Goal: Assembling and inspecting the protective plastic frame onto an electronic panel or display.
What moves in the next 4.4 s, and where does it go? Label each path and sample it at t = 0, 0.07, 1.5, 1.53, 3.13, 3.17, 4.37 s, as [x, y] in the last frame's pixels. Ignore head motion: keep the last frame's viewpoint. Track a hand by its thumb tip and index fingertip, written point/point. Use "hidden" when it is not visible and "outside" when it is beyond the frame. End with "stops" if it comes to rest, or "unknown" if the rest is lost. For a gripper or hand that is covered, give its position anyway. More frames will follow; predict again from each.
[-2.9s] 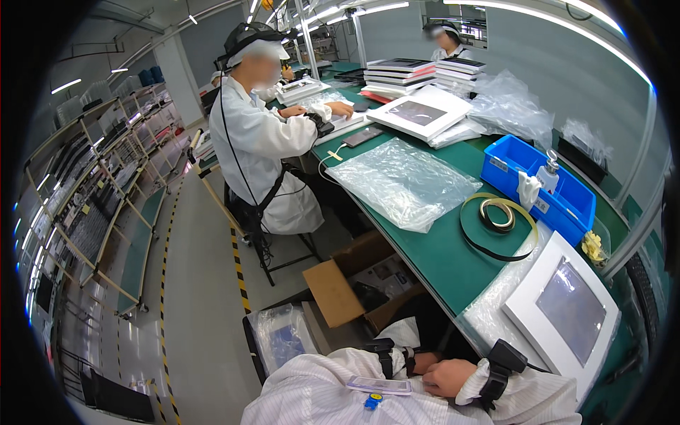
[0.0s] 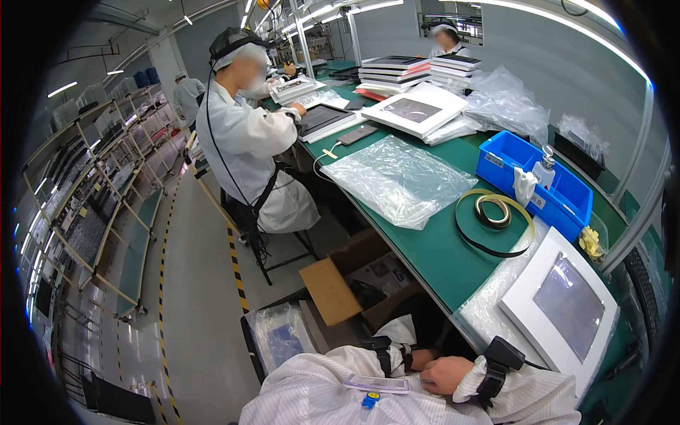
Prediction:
left hand: [444, 371]/[437, 375] [446, 370]/[438, 374] [463, 366]/[465, 364] [464, 367]/[467, 365] [482, 292]/[484, 272] [478, 292]/[483, 276] [534, 412]/[553, 377]
right hand: [424, 388]/[430, 382] [424, 388]/[431, 383] [484, 336]/[481, 319] [490, 334]/[487, 318] [514, 353]/[517, 335] [518, 351]/[521, 333] [519, 373]/[517, 364]

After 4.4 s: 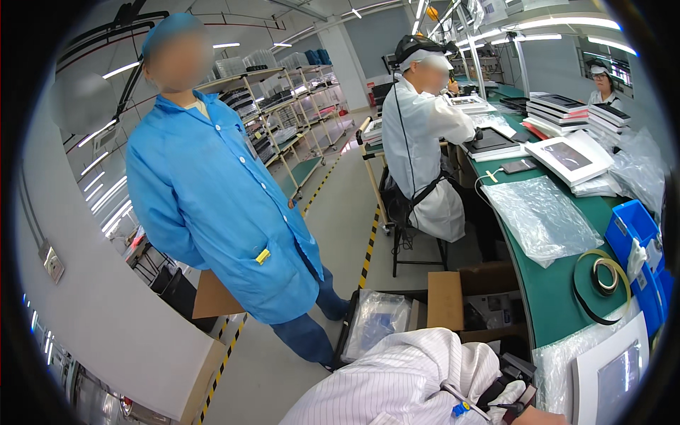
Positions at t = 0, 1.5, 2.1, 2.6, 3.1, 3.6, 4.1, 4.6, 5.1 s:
white-framed display panel with black back: [614, 377] [615, 382] hidden hidden hidden hidden hidden hidden [608, 403]
left hand: outside [590, 362]/[602, 339] [601, 368]/[594, 366] [601, 374]/[594, 370] [599, 375]/[599, 377] [621, 367]/[620, 371] [610, 329]/[618, 312] [581, 355]/[587, 340] [540, 401]/[545, 403]
right hand: outside/[552, 424] outside/[593, 405] [585, 422]/[599, 396] [585, 424]/[600, 399] [592, 418]/[607, 397] unknown

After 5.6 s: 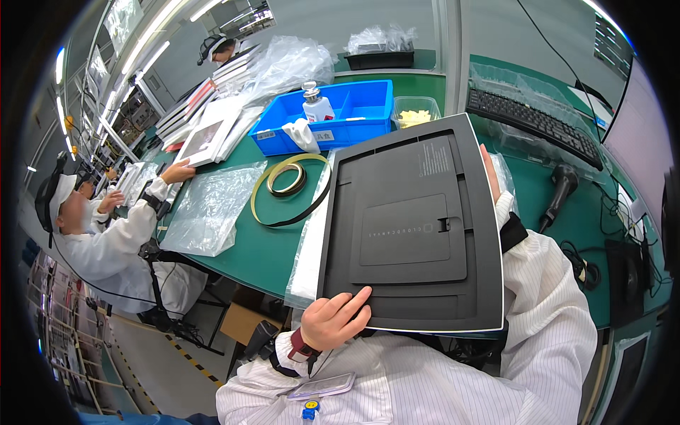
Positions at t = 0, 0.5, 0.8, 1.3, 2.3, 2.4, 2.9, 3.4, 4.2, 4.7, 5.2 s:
white-framed display panel with black back: [410, 227] [411, 226] [412, 232] [401, 228] [326, 180] [329, 182] [335, 180] [331, 180] [329, 175] [308, 149] [313, 151]
left hand: [359, 310]/[363, 308] [360, 308]/[364, 308] [365, 311]/[370, 305] [351, 303]/[350, 276] [270, 289]/[265, 259] [271, 287]/[268, 258] [272, 280]/[272, 252] [275, 279]/[274, 256] [278, 278]/[272, 255] [259, 293]/[241, 261] [254, 274]/[248, 247]
right hand: [483, 143]/[449, 147] [486, 144]/[457, 147] [487, 144]/[457, 148] [484, 140]/[451, 146] [470, 135]/[449, 136] [465, 139]/[446, 137] [463, 143]/[447, 136] [464, 147]/[448, 138] [461, 141]/[446, 135] [460, 139]/[441, 133] [463, 145]/[442, 146]

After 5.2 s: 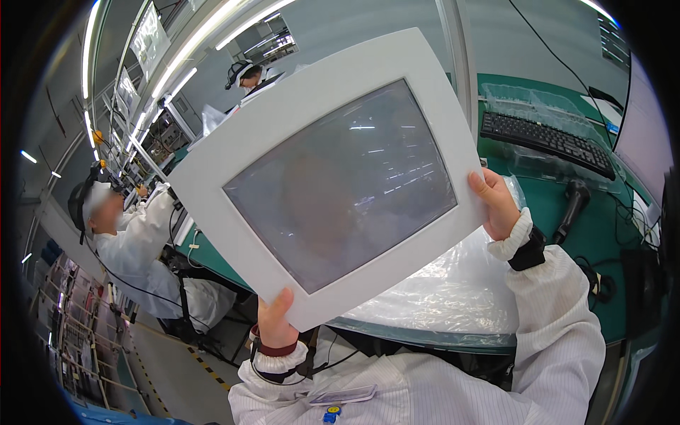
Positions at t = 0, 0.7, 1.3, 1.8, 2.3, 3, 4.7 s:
white-framed display panel with black back: [338, 183] [411, 267] [433, 255] [439, 263] stops
left hand: [283, 290]/[279, 267] [321, 249]/[323, 232] [346, 217]/[357, 202] [349, 223]/[367, 209] [350, 224]/[367, 210] unknown
right hand: [472, 172]/[454, 174] [473, 199]/[463, 185] [491, 223]/[486, 203] [498, 226]/[489, 216] stops

